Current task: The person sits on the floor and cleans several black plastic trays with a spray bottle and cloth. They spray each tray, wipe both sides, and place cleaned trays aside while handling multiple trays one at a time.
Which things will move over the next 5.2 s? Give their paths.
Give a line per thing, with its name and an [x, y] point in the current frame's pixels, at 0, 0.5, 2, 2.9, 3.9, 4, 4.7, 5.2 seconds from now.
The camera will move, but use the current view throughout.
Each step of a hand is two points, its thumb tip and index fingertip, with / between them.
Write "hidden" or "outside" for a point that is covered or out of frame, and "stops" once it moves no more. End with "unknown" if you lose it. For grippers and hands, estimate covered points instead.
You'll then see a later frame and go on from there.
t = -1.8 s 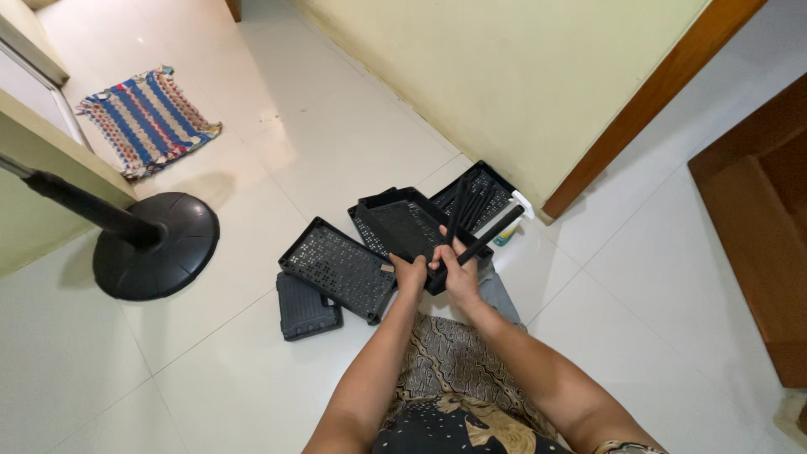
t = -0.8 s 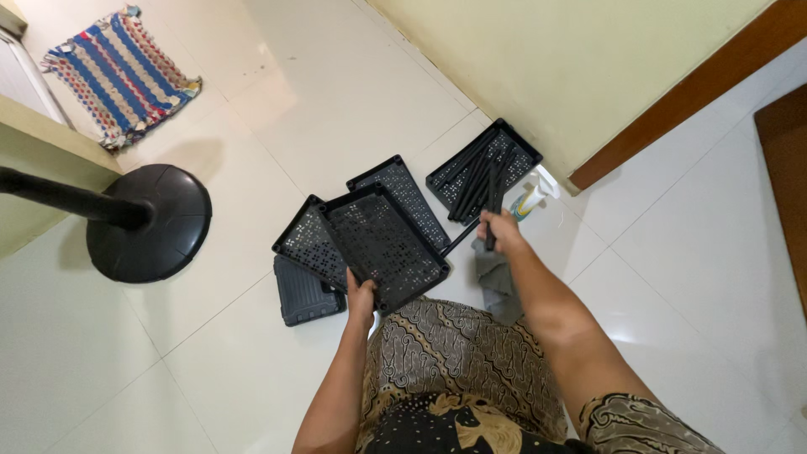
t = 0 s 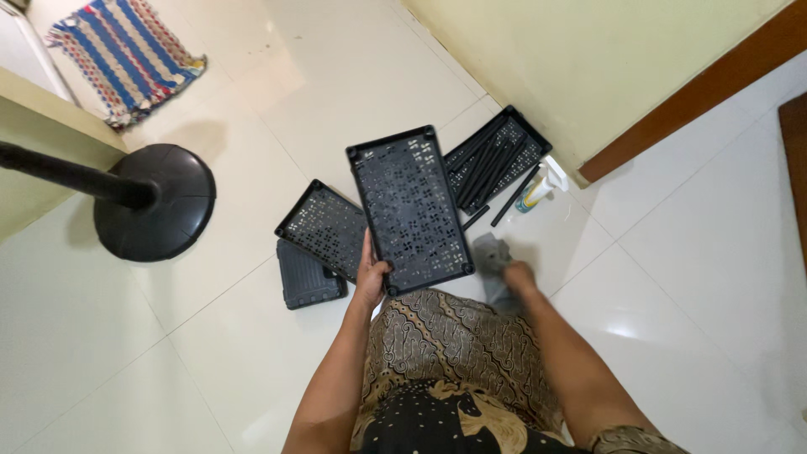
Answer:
black perforated plastic tray: [410, 211] [440, 236] [485, 226] [466, 204] [461, 287] [454, 268] [435, 193] [448, 162]
gray cleaning cloth: [497, 269] [531, 215] [501, 266] [458, 274] [577, 214] [565, 210] [452, 330] [452, 330]
left hand: [388, 268]/[369, 224] [409, 289]/[388, 240] [425, 276]/[410, 226] [413, 254]/[392, 213] [420, 300]/[429, 271] [411, 289]/[406, 264] [404, 222]/[387, 202] [417, 191]/[409, 176]
right hand: [498, 269]/[504, 265] [550, 237]/[537, 210] [455, 327]/[435, 306] [464, 301]/[448, 279] [603, 204]/[603, 178] [578, 214]/[571, 198] [541, 202]/[557, 186] [532, 174]/[544, 162]

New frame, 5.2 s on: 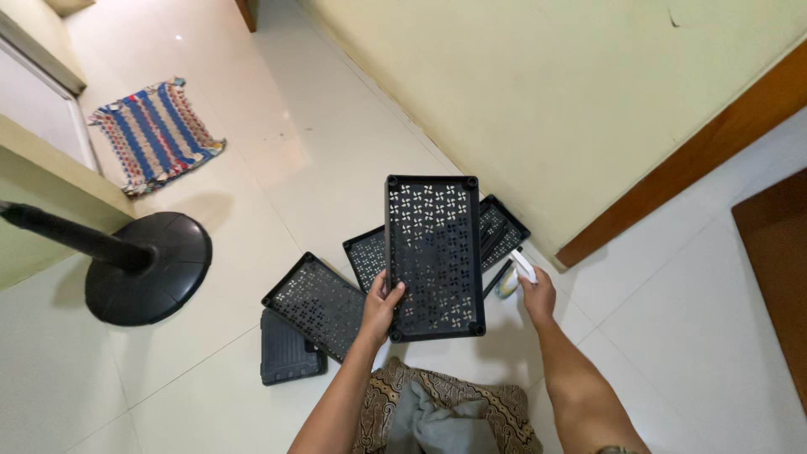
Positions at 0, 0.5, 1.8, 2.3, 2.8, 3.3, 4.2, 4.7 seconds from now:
black perforated plastic tray: [434, 257] [422, 245] [411, 269] [436, 297] [424, 293] [434, 297] [375, 245] [405, 270]
spray bottle with white trigger: [514, 275] [507, 388] outside outside outside outside [515, 377] [514, 415]
left hand: [403, 284]/[396, 269] [391, 282]/[382, 261] [374, 314]/[368, 287] [396, 332]/[385, 302] [405, 342]/[380, 310] [396, 330]/[383, 300] [351, 292]/[345, 273] [372, 316]/[363, 290]
right hand: [518, 270]/[529, 260] [506, 346]/[509, 323] [508, 432]/[516, 416] [467, 419]/[480, 408] [460, 440]/[472, 423] [483, 420]/[491, 401] [512, 346]/[524, 336] [446, 413]/[449, 384]

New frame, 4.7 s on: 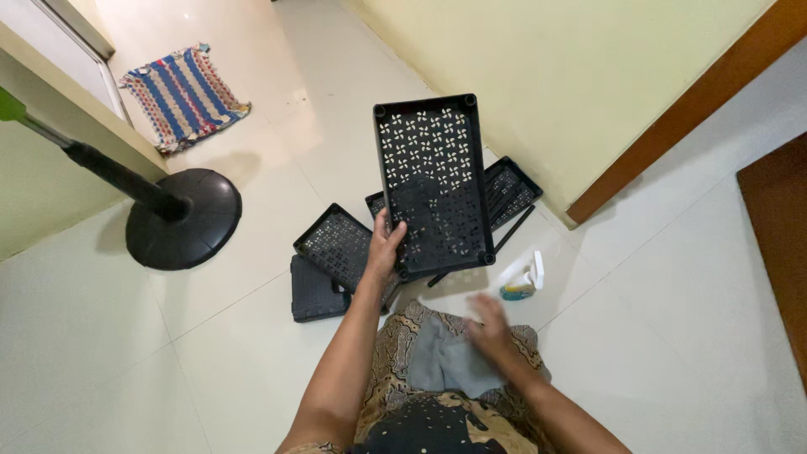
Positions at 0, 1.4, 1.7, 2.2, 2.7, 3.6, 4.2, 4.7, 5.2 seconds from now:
black perforated plastic tray: [434, 185] [490, 219] [495, 217] [510, 229] [489, 203] [469, 181] [464, 167] [439, 164] [466, 176]
gray cleaning cloth: [449, 356] [479, 244] [481, 272] [474, 238] [466, 291] [486, 280] [525, 282] [519, 265] [477, 290]
left hand: [405, 224]/[395, 206] [437, 254]/[432, 222] [445, 262]/[430, 226] [453, 265]/[444, 225] [441, 248]/[423, 211] [435, 234]/[414, 202] [430, 229]/[408, 198] [420, 231]/[400, 201] [426, 243]/[404, 205]
right hand: [466, 320]/[469, 296] [449, 265]/[438, 231] [454, 286]/[440, 264] [462, 215]/[469, 192] [438, 304]/[428, 286] [448, 289]/[433, 269] [480, 280]/[467, 270] [477, 267]/[475, 264] [467, 291]/[441, 294]

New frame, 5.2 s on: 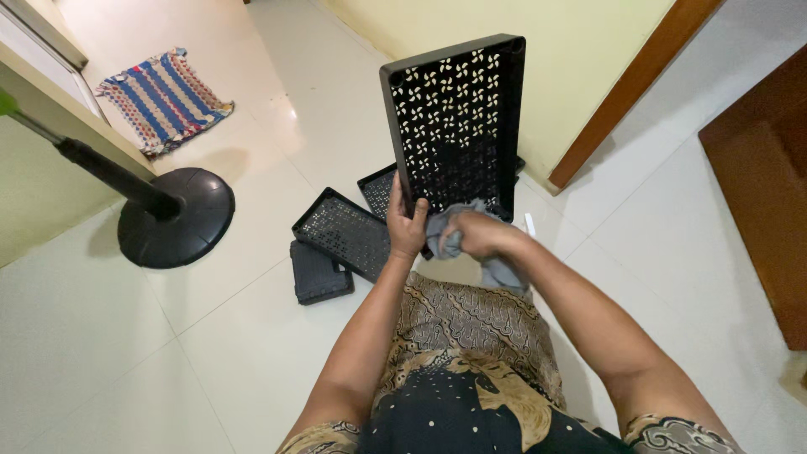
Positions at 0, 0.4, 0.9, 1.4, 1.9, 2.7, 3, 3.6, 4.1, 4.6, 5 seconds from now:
black perforated plastic tray: [456, 132] [426, 113] [425, 120] [414, 132] [423, 134] [458, 117] [455, 131] [467, 137] [463, 145] [451, 160] [459, 167]
gray cleaning cloth: [477, 240] [488, 205] [466, 236] [525, 209] [533, 207] [445, 213] [468, 224] [455, 245] [482, 210] [510, 174] [475, 246]
left hand: [425, 199]/[400, 168] [407, 179]/[385, 157] [416, 185]/[388, 164] [407, 186]/[384, 168] [415, 186]/[390, 165] [437, 207]/[437, 213] [422, 220]/[418, 199] [432, 221]/[433, 207] [423, 219]/[424, 203] [409, 230]/[415, 210] [409, 227]/[415, 211]
right hand: [466, 246]/[442, 253] [454, 232]/[444, 212] [446, 242]/[429, 223] [476, 217]/[467, 214] [483, 222]/[470, 209] [442, 240]/[431, 214] [470, 223]/[448, 214] [471, 230]/[453, 223] [470, 224]/[451, 219] [527, 182]/[514, 173] [496, 233]/[472, 217]

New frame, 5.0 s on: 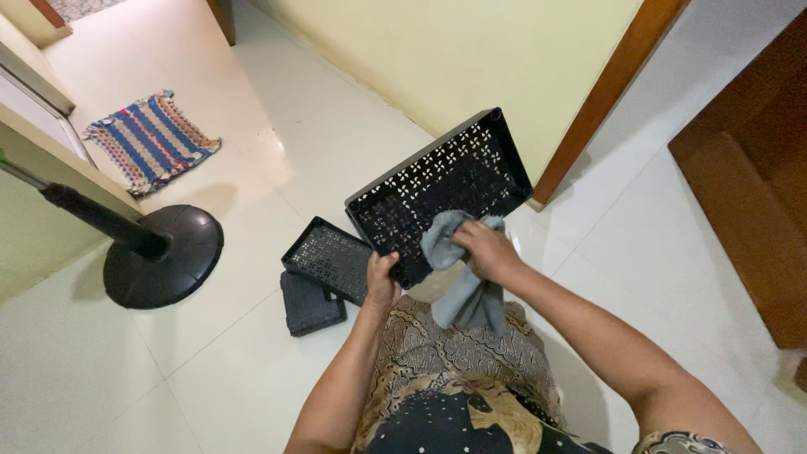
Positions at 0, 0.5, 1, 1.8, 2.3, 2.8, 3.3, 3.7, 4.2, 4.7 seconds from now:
black perforated plastic tray: [439, 192] [420, 169] [397, 162] [400, 164] [407, 162] [412, 165] [398, 176] [390, 177] [437, 199] [420, 223]
gray cleaning cloth: [462, 267] [459, 225] [445, 276] [440, 264] [444, 263] [473, 243] [465, 235] [462, 231] [424, 269] [482, 233]
left hand: [395, 253]/[400, 238] [400, 244]/[398, 213] [410, 231]/[402, 213] [391, 223]/[391, 214] [394, 222]/[392, 214] [394, 218]/[392, 209] [389, 216]/[387, 210] [376, 219]/[377, 211] [418, 244]/[420, 242] [431, 252]/[429, 251]
right hand: [481, 253]/[456, 238] [464, 246]/[463, 237] [468, 264]/[440, 248] [456, 270]/[436, 260] [459, 268]/[440, 260] [455, 266]/[442, 256] [475, 236]/[468, 215] [477, 234]/[469, 230] [424, 294]/[424, 267] [496, 195]/[481, 197]

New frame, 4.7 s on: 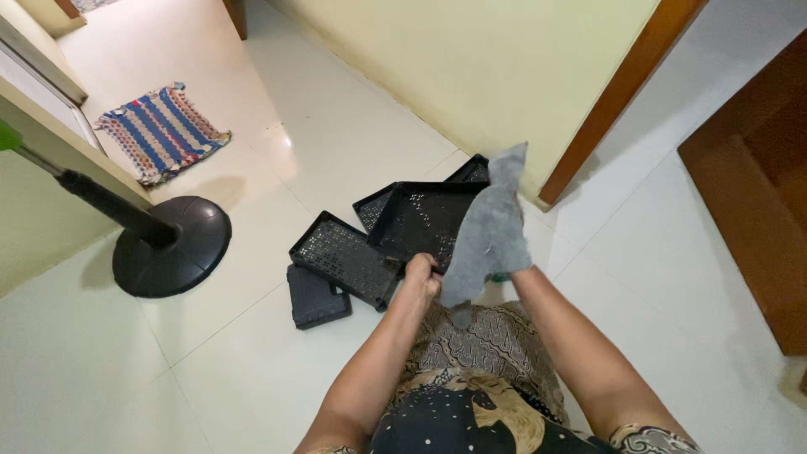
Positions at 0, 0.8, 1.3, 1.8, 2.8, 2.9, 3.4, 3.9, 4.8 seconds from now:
black perforated plastic tray: [426, 224] [425, 216] [458, 246] [434, 226] [446, 277] [447, 281] [446, 249] [449, 238] [445, 234]
gray cleaning cloth: [488, 237] [488, 255] [516, 262] [491, 273] [515, 206] [515, 205] [482, 248] [487, 233] [476, 237]
left hand: [436, 254]/[434, 253] [417, 257]/[401, 234] [426, 282]/[415, 237] [409, 260]/[398, 224] [420, 290]/[431, 257] [424, 294]/[435, 262] [449, 276]/[439, 247] [439, 283]/[418, 267] [407, 250]/[408, 264]
right hand: [503, 200]/[488, 201] [495, 201]/[488, 197] [513, 204]/[513, 200] [494, 247]/[490, 237] [520, 183]/[510, 175] [520, 182]/[507, 176] [470, 198]/[472, 199] [495, 184]/[497, 173] [497, 180]/[489, 175]

